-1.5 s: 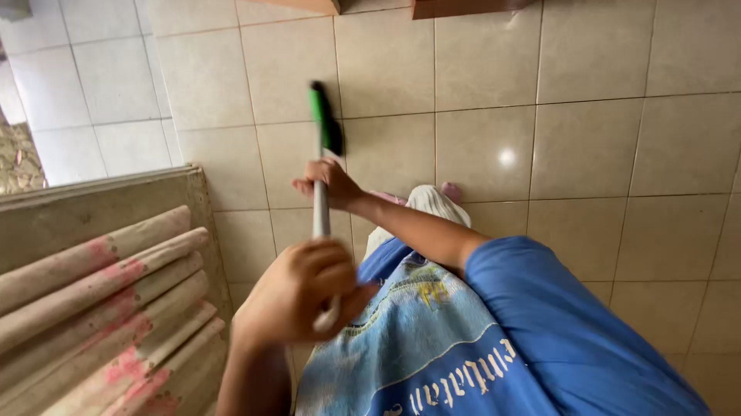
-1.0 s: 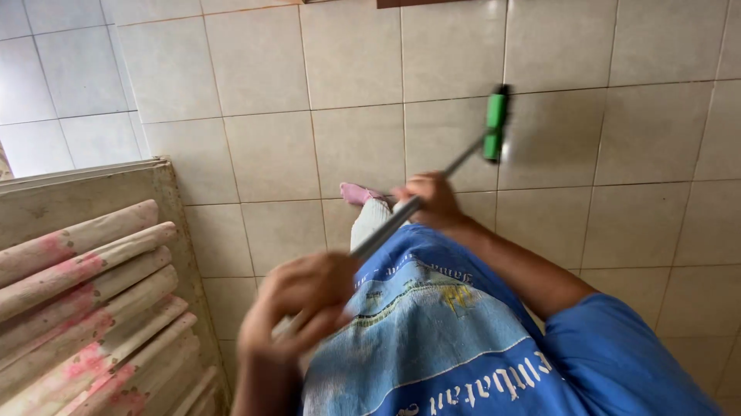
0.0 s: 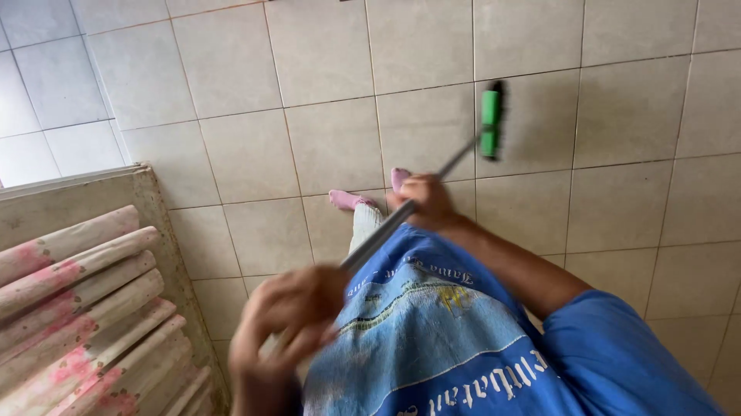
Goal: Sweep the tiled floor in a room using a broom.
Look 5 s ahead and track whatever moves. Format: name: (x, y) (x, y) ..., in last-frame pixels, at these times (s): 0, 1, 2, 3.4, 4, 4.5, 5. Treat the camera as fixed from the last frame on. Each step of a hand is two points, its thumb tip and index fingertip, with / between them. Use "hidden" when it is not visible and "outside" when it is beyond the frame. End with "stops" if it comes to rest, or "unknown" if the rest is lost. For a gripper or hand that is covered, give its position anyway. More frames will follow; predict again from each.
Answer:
green broom with grey handle: (403, 213) (391, 207) (356, 226) (437, 231) (331, 303) (401, 310) (363, 314)
left hand: (351, 318)/(325, 321) (343, 340)/(309, 342) outside (392, 292)/(364, 303) outside outside outside
right hand: (389, 200)/(412, 206) (378, 191)/(398, 196) (339, 214)/(357, 213) (430, 213)/(442, 217) (304, 279)/(328, 271) (390, 275)/(401, 281) (328, 285)/(350, 278)

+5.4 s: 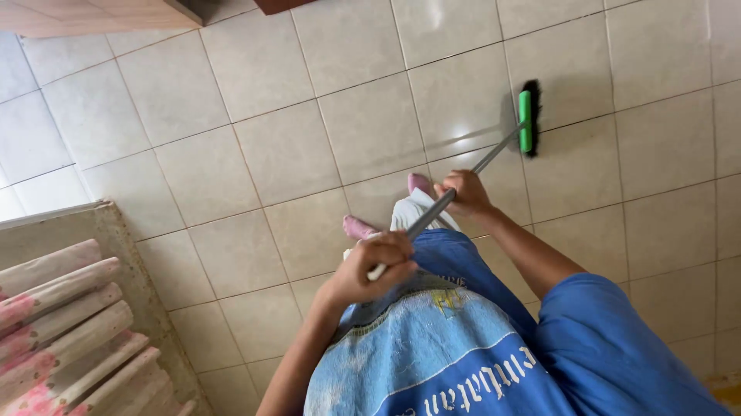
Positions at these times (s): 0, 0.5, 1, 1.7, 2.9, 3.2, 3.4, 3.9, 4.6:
green broom with grey handle: (446, 200) (359, 186) (509, 152) (411, 187) (487, 277) (527, 257) (481, 274) (549, 240) (602, 164)
left hand: (406, 268)/(396, 269) (480, 278)/(449, 285) (494, 213)/(486, 215) (542, 301)/(502, 301) outside (531, 334)/(511, 342) outside (712, 392)/(682, 392) outside
right hand: (437, 188)/(452, 194) (322, 202)/(342, 189) (479, 154)/(493, 158) (364, 201)/(386, 193) (433, 257)/(452, 253) (498, 238)/(510, 243) (432, 251)/(446, 254) (475, 234)/(489, 232) (500, 176)/(520, 173)

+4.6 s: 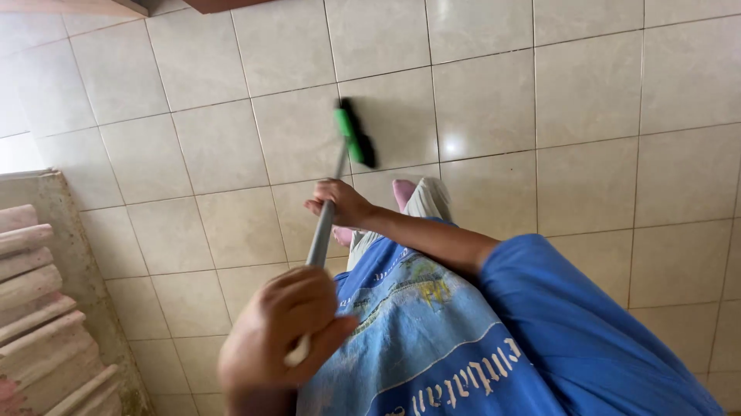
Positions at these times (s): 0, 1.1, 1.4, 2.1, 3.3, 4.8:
green broom with grey handle: (326, 213) (329, 181) (365, 188) (274, 159) (249, 5) (352, 15)
left hand: (357, 328)/(318, 331) (421, 273)/(385, 280) (339, 367)/(308, 357) (309, 241)/(267, 252) (298, 54)/(246, 48) outside/(254, 36)
right hand: (307, 205)/(330, 205) (307, 186)/(324, 185) (350, 188)/(362, 186) (263, 159)/(285, 162) (257, 72)/(280, 63) (363, 55)/(383, 55)

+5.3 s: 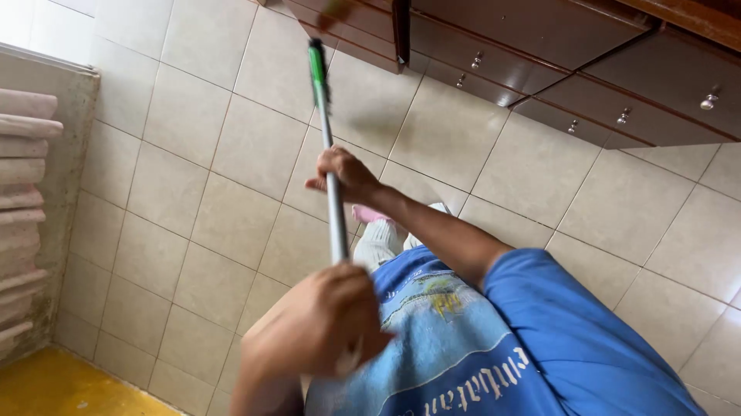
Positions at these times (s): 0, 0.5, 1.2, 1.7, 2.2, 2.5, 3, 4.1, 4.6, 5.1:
green broom with grey handle: (332, 185) (358, 211) (232, 171) (204, 113) (183, 48) (140, 29) (313, 209) (427, 267) (405, 257) (502, 346)
left hand: (387, 344)/(360, 335) (280, 235)/(249, 251) (104, 260)/(84, 269) (206, 187)/(173, 192) (150, 64)/(117, 85) (173, 22)/(151, 52) (236, 136)/(238, 169) (415, 222)/(430, 252) (506, 302)/(528, 291) (474, 360)/(508, 364)
right hand: (314, 186)/(332, 180) (365, 209)/(375, 213) (257, 183)/(273, 182) (222, 118)/(238, 120) (223, 77)/(237, 75) (180, 75)/(184, 57) (386, 224)/(382, 219) (482, 253)/(464, 243) (416, 238)/(408, 231) (538, 296)/(515, 294)

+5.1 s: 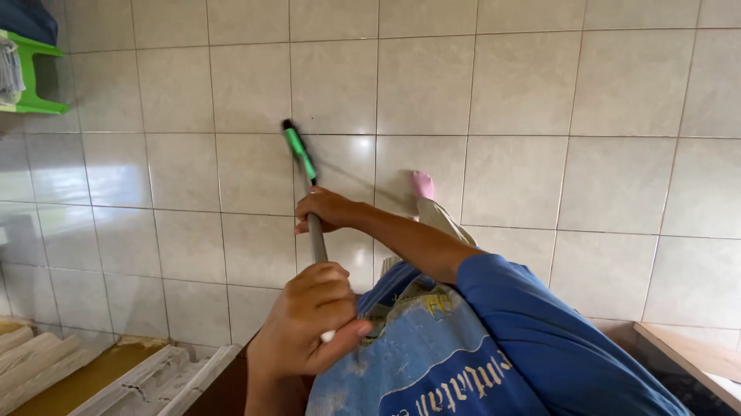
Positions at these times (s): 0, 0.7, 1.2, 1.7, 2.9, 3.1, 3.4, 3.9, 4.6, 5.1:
green broom with grey handle: (314, 222) (338, 159) (258, 107) (242, 98) outside outside outside outside outside outside
left hand: (371, 328)/(340, 326) (232, 248)/(239, 255) (90, 135)/(126, 156) (12, 114)/(35, 138) outside outside outside outside outside outside
right hand: (296, 234)/(313, 224) (331, 177)/(347, 180) (273, 150)/(295, 146) (267, 128)/(288, 133) (189, 26)/(214, 24) (215, 11)/(240, 9) (360, 19)/(376, 24) (165, 22)/(195, 19) (267, 41)/(268, 41) (84, 58)/(104, 50)

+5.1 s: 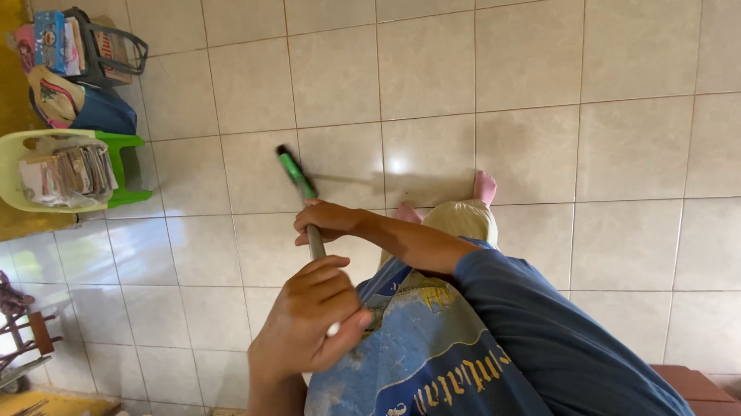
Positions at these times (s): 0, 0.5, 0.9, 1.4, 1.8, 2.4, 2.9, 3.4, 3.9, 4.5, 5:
green broom with grey handle: (314, 233) (421, 191) (293, 182) (453, 116) (425, 53) (508, 2) (464, 6) (510, 17) outside (406, 24) outside
left hand: (367, 322)/(342, 326) (357, 262)/(354, 273) (316, 284)/(269, 293) (436, 144)/(411, 155) (451, 37)/(408, 55) outside outside outside outside outside outside
right hand: (298, 246)/(314, 234) (420, 192)/(423, 187) (278, 188)/(300, 183) (434, 138)/(440, 136) (388, 102)/(408, 105) (458, 67)/(468, 65) (398, 86)/(425, 87) (462, 78)/(481, 77) (378, 89)/(377, 76) (405, 85)/(405, 74) (344, 69)/(356, 56)

